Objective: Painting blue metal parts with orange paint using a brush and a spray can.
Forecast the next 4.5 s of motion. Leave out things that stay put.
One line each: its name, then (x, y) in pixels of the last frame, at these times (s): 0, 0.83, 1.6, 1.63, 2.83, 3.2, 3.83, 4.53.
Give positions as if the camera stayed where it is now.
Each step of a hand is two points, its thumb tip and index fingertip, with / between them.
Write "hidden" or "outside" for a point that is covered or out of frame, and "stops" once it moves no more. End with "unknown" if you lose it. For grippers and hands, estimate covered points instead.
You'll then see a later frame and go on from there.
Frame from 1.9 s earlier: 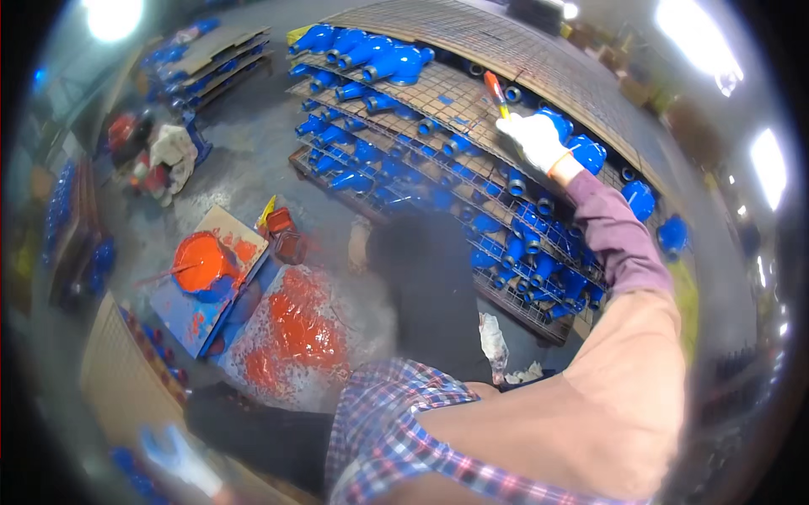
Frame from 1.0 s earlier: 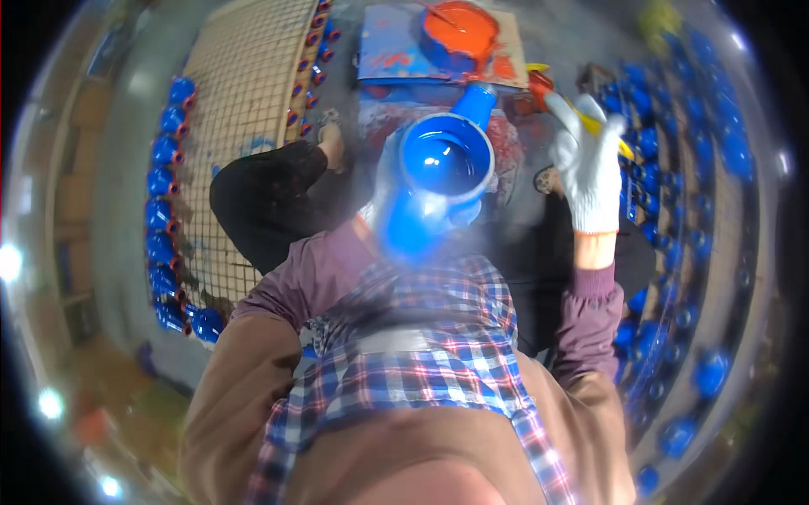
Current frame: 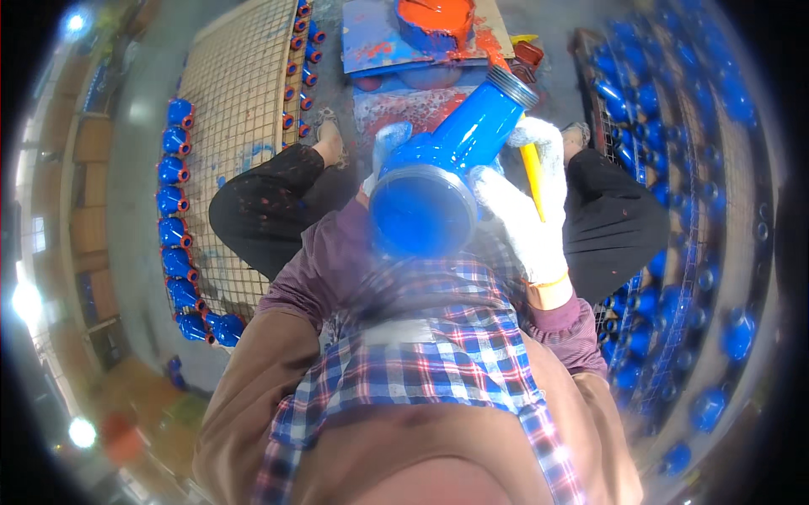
blue metal valve body: (445, 170) (338, 134) (362, 114) (363, 112) (421, 175) (427, 191) (488, 216) (497, 229)
yellow-handled paintbrush: (528, 149) (556, 83) (515, 58) (515, 58) (515, 58) (515, 58) (515, 58) hidden
thin metal scraper blade: hidden hidden hidden hidden hidden hidden (575, 236) (533, 245)
left hand: (397, 133)/(464, 160) (292, 112)/(337, 105) (344, 132)/(372, 112) (345, 125)/(376, 108) (382, 146)/(455, 175) (366, 162)/(408, 177) (417, 186)/(479, 202) (472, 214)/(489, 196)
right hand: (469, 182)/(512, 138) (588, 92)/(568, 78) (533, 81)/(524, 79) (537, 84)/(528, 82) (529, 313)/(529, 310) (549, 284)/(551, 287) (577, 282)/(580, 266) (540, 287)/(545, 258)

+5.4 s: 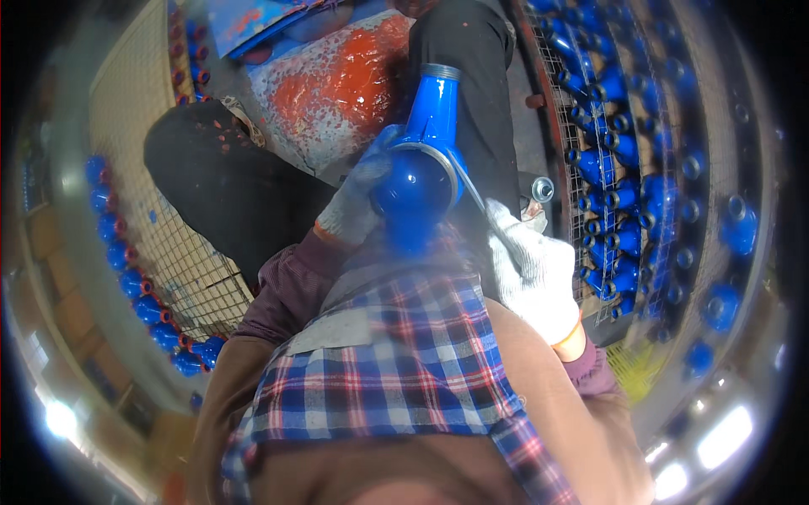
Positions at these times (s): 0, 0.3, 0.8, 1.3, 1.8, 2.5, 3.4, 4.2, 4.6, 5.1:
blue metal valve body: (422, 167) (421, 167) (423, 170) (426, 174) (424, 176) (425, 171) (426, 175) (426, 173) (425, 172) (421, 186)
thin metal scraper blade: (473, 192) (471, 185) (470, 170) (471, 189) (469, 182) (460, 160) (468, 171) (461, 171) (470, 183) (541, 144)
left hand: (380, 156)/(402, 130) (383, 159)/(401, 130) (376, 171)/(400, 129) (388, 165)/(409, 132) (385, 166)/(403, 131) (383, 161)/(407, 132) (387, 165)/(413, 131) (387, 165)/(406, 133) (385, 166)/(405, 132) (374, 201)/(408, 134)
right hand: (491, 230)/(487, 194) (493, 228)/(488, 197) (501, 227)/(495, 191) (491, 232)/(487, 194) (501, 231)/(489, 191) (515, 212)/(496, 178) (520, 212)/(498, 179) (503, 236)/(490, 192) (501, 234)/(490, 189) (516, 205)/(520, 182)

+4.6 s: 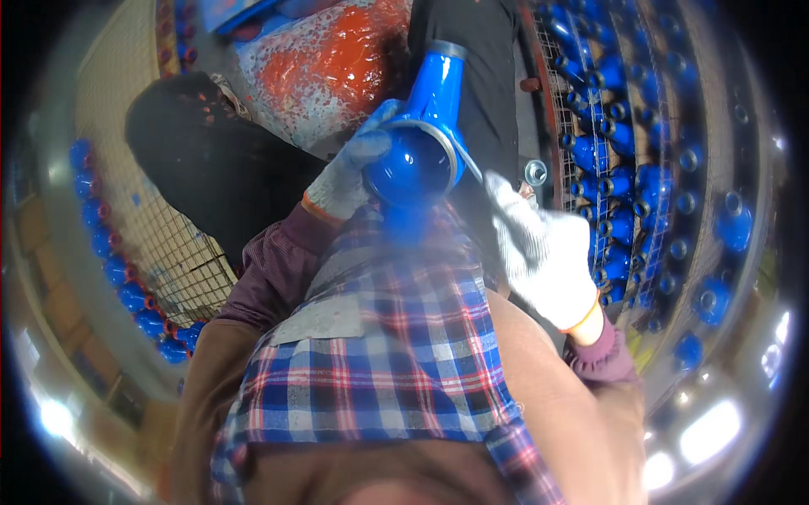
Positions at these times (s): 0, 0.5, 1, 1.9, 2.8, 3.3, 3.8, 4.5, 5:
blue metal valve body: (418, 148) (415, 159) (424, 174) (422, 162) (417, 156) (380, 135) (367, 146) (345, 97) (325, 66)
thin metal scraper blade: (468, 159) (543, 122) (500, 145) (519, 133) (463, 164) (513, 162) hidden hidden hidden
spray paint can: (533, 173) (533, 173) (533, 173) (533, 173) (533, 173) (533, 173) (533, 173) (572, 142) (466, 161)
left hand: (377, 140)/(397, 106) (366, 173)/(402, 107) (388, 216)/(421, 118) (385, 168)/(417, 115) (378, 144)/(408, 117) (307, 127)/(357, 115) (281, 158)/(338, 127) (325, 149)/(329, 133) (303, 114)/(291, 45)
right hand: (498, 213)/(488, 166) (516, 183)/(519, 160) (464, 188)/(471, 145) (478, 177)/(494, 147) (491, 223)/(484, 178) (533, 195)/(533, 180) (478, 190)/(494, 185) (589, 139)/(632, 131) (445, 180)/(453, 84)

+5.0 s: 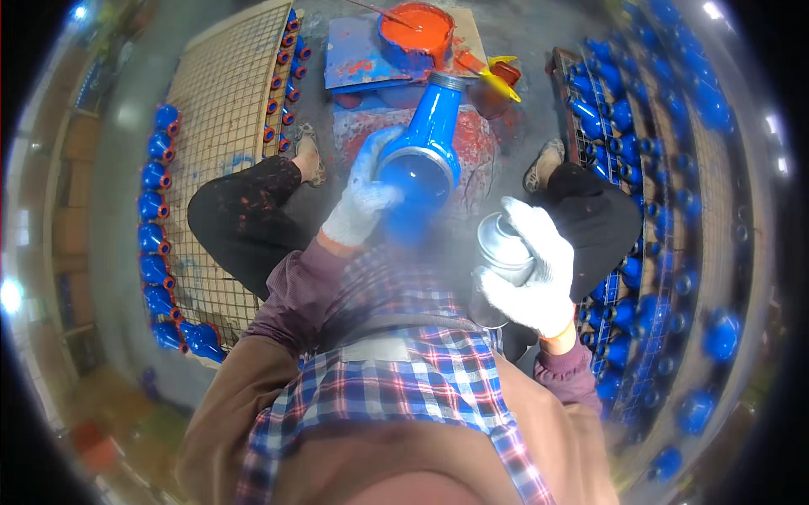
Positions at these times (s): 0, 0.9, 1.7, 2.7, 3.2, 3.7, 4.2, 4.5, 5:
blue metal valve body: (421, 164) (424, 163) (415, 159) (381, 122) (368, 122) (327, 123) (185, 223) (183, 290) (283, 418)
spray paint can: (502, 263) (518, 261) (522, 280) (511, 277) (507, 277) (572, 284) hidden hidden hidden
left hand: (395, 194)/(401, 137) (404, 192)/(409, 136) (386, 187)/(393, 146) (351, 108)/(400, 99) (353, 114)/(395, 111) (285, 130)/(333, 105) (176, 227)/(193, 183) (169, 302)/(179, 268) (268, 432)/(272, 410)
right hand: (486, 270)/(509, 206) (499, 270)/(526, 205) (504, 295)/(528, 232) (506, 269)/(548, 216) (500, 271)/(539, 219) (599, 258)/(650, 230) (559, 232)/(576, 221) (561, 216)/(574, 202) (568, 202)/(578, 185)

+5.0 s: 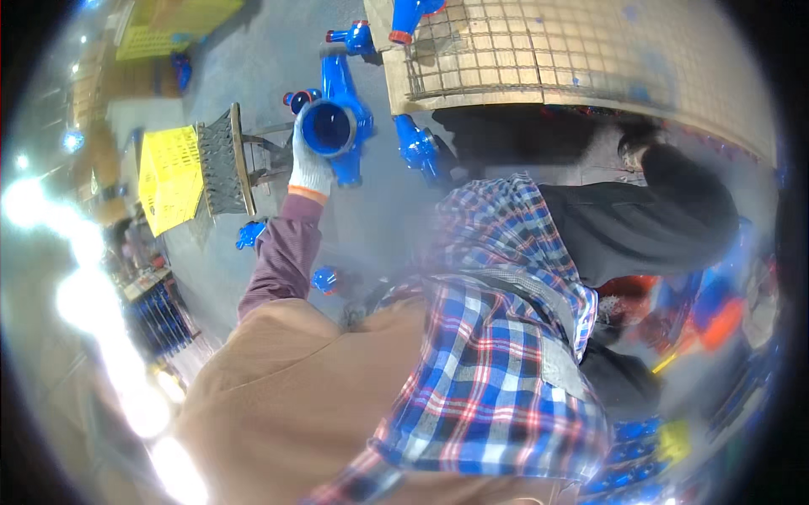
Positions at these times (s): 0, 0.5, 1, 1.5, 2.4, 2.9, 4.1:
blue metal valve body: (338, 124) (382, 195) hidden hidden hidden hidden hidden
blue metal valve body: outside outside outside outside outside (689, 413) (709, 291)
left hand: (306, 108)/(344, 104) (364, 183)/(374, 182) (475, 129)/(463, 113) (732, 259)/(752, 222) (704, 418)/(703, 418) (719, 382)/(690, 415) (728, 244)/(718, 278)
right hand: (566, 384)/(576, 391) (556, 384)/(566, 391) (522, 372)/(526, 383) (531, 412)/(535, 420) outside (662, 454)/(669, 438) (673, 372)/(671, 366)

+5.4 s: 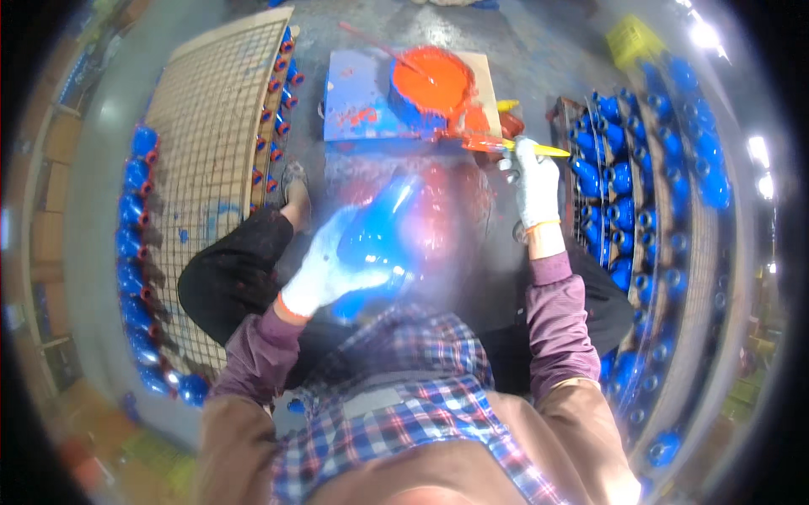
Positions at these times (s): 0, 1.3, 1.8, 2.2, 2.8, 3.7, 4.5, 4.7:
blue metal valve body: (373, 246) (394, 272) (400, 266) (410, 265) (421, 230) (396, 216) (454, 250) (447, 249)
yellow-handled paintbrush: (516, 146) (518, 258) (508, 218) (533, 222) (567, 197) (513, 122) (553, 202) (557, 217)
left hand: (381, 275)/(368, 215) (400, 290)/(401, 242) (389, 257)/(424, 257) (375, 232)/(444, 239) (355, 173)/(410, 182) (398, 248)/(391, 174) (429, 280)/(462, 291) (427, 277)/(460, 290)
right hand: (523, 143)/(512, 145) (519, 267)/(523, 251) (517, 236)/(521, 218) (540, 240)/(547, 224) (584, 203)/(582, 189) (521, 114)/(515, 120) (568, 207)/(563, 190) (573, 222)/(575, 205)

